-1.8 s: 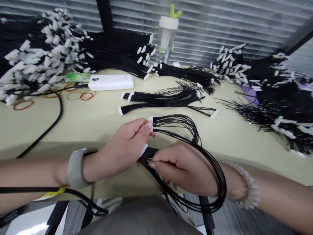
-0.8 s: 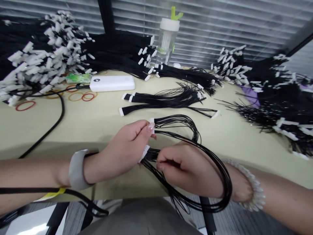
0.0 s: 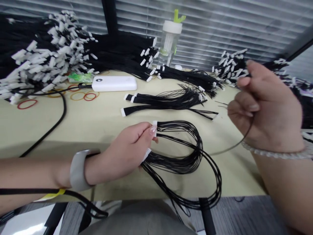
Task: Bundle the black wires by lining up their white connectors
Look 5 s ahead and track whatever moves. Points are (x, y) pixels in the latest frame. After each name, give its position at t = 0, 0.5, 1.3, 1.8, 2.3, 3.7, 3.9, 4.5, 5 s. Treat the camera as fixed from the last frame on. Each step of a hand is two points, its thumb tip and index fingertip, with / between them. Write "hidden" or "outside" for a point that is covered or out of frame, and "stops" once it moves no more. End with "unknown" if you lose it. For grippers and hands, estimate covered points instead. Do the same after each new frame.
black wire harness with white connectors: (195, 159) (189, 168) (187, 173) (188, 174) (186, 152) (188, 157) (189, 158) (188, 164) (188, 168)
left hand: (157, 128)/(154, 143) (156, 129)/(152, 145) (160, 134)/(154, 149) (160, 134)/(154, 150) (152, 120)/(152, 137) (156, 127)/(155, 141) (156, 127)/(155, 142) (155, 127)/(153, 143) (156, 126)/(152, 144)
right hand: (245, 80)/(241, 65) (176, 138)/(174, 143) (171, 141)/(168, 145) (169, 141)/(169, 143) (182, 161)/(208, 163) (189, 135)/(189, 136) (222, 94)/(215, 85) (183, 134)/(184, 138) (181, 138)/(179, 140)

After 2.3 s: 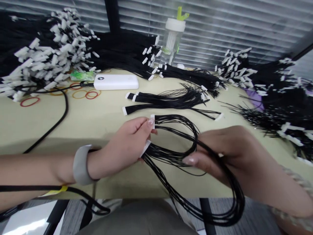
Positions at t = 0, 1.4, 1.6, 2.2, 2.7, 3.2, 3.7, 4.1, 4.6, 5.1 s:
black wire harness with white connectors: (190, 151) (191, 157) (192, 158) (192, 164) (192, 168) (191, 169) (187, 179) (186, 180) (184, 184) (190, 175)
left hand: (155, 119)/(155, 136) (158, 126)/(157, 140) (159, 127)/(158, 141) (158, 126)/(155, 142) (159, 125)/(155, 143) (159, 127)/(156, 144) (163, 133)/(155, 150) (164, 134)/(155, 150) (164, 135)/(154, 151) (162, 130)/(156, 147)
right hand: (186, 161)/(212, 163) (192, 134)/(192, 136) (227, 93)/(220, 84) (186, 134)/(187, 137) (184, 138)/(182, 139) (185, 140)/(182, 141) (177, 148)/(171, 146) (177, 149)/(175, 150) (171, 149)/(179, 154) (178, 142)/(188, 141)

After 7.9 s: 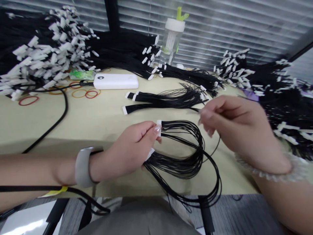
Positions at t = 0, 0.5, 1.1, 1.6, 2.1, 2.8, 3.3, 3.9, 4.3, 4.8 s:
black wire harness with white connectors: (196, 161) (193, 164) (193, 166) (188, 174) (194, 159) (199, 139) (199, 139) (199, 141) (189, 159) (197, 162)
left hand: (161, 128)/(158, 143) (161, 127)/(157, 143) (162, 129)/(158, 144) (164, 134)/(157, 150) (159, 123)/(157, 140) (158, 120)/(154, 138) (159, 121)/(153, 139) (159, 123)/(156, 138) stops
right hand: (203, 113)/(201, 114) (186, 131)/(190, 138) (183, 135)/(187, 141) (173, 140)/(173, 143) (186, 144)/(200, 132) (171, 170)/(183, 179) (168, 169)/(181, 177) (170, 174)/(175, 181) (191, 148)/(190, 153) (240, 88)/(242, 67)

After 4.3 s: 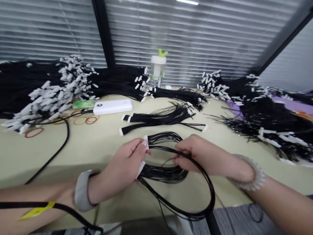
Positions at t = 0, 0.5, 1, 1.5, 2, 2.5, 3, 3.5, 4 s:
black wire harness with white connectors: (179, 172) (184, 174) (178, 185) (177, 189) (176, 192) (176, 194) (179, 190) (179, 160) (178, 167)
left hand: (147, 141)/(148, 156) (148, 141)/(148, 156) (151, 144)/(146, 161) (153, 150)/(149, 165) (154, 149)/(150, 165) (155, 151)/(150, 166) (154, 148)/(149, 163) (143, 136)/(146, 149) (145, 138)/(146, 152)
right hand: (180, 162)/(180, 167) (205, 108)/(204, 93) (169, 154)/(168, 159) (168, 158)/(174, 166) (167, 162)/(171, 165) (167, 164)/(171, 169) (166, 165)/(172, 159) (174, 203)/(184, 197) (185, 151)/(186, 157)

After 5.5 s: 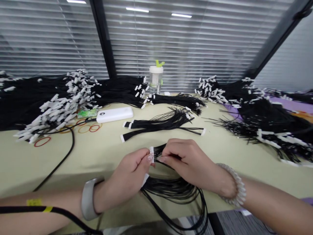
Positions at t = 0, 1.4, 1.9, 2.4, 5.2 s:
black wire harness with white connectors: (179, 189) hidden hidden (117, 80) hidden
black wire harness with loose ends: (159, 124) (159, 124) (159, 124) (159, 124) (180, 121)

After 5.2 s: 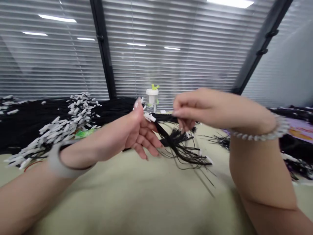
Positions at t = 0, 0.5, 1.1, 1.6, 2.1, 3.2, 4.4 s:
black wire harness with loose ends: (174, 142) (179, 150) (180, 155) (182, 164) (177, 147) (175, 154) (169, 152)
right hand: (174, 116)/(181, 123) (164, 135)/(160, 140) (155, 148)/(168, 141) (153, 139)/(154, 140) (159, 118)/(157, 121) (161, 126)/(150, 114) (149, 134)/(163, 139)

